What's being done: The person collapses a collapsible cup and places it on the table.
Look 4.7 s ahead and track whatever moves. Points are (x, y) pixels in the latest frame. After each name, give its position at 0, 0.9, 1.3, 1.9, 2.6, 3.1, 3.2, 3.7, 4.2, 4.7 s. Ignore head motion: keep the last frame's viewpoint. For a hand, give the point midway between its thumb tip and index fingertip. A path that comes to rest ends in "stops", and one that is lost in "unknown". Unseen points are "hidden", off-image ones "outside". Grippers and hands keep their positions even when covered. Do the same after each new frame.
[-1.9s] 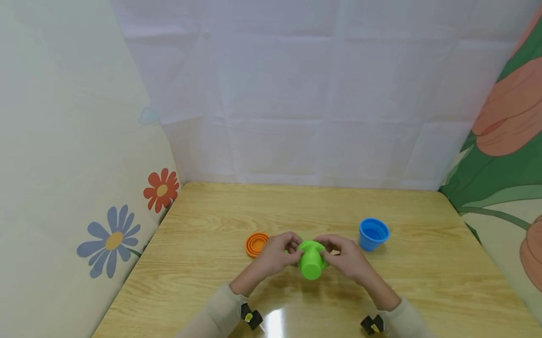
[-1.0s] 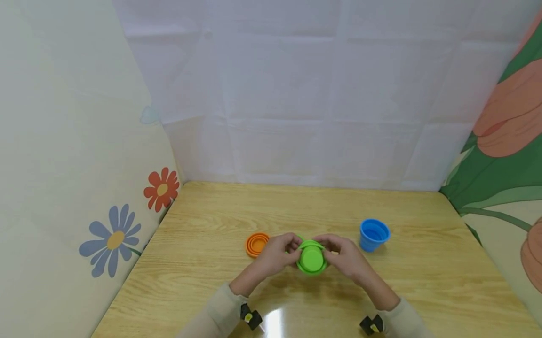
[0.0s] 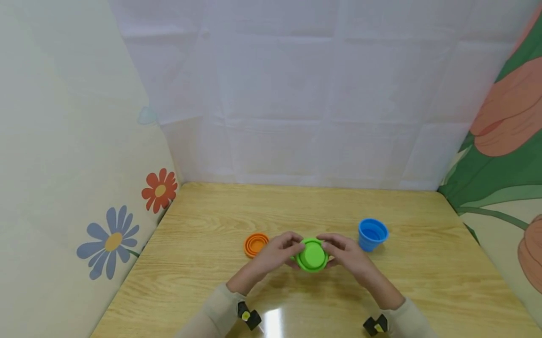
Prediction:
left hand: (288, 243) (290, 254) (288, 255) (286, 259) (292, 256) (291, 248) (291, 248) (288, 246) (289, 244) (287, 241)
right hand: (301, 239) (298, 246) (296, 251) (294, 255) (297, 250) (295, 245) (293, 245) (293, 244) (297, 240) (299, 239)

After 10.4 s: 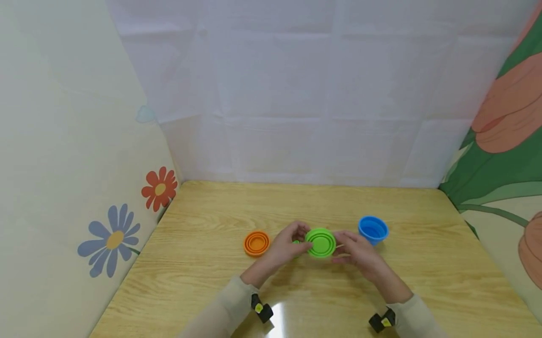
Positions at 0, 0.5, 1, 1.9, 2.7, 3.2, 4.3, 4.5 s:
green collapsible cup: (320, 243) (326, 245) (329, 247) (318, 226) (302, 216) (296, 215) stops
left hand: (294, 236) (300, 242) (302, 249) (291, 219) (277, 210) (271, 207) stops
right hand: (313, 233) (316, 236) (318, 237) (307, 219) (292, 208) stops

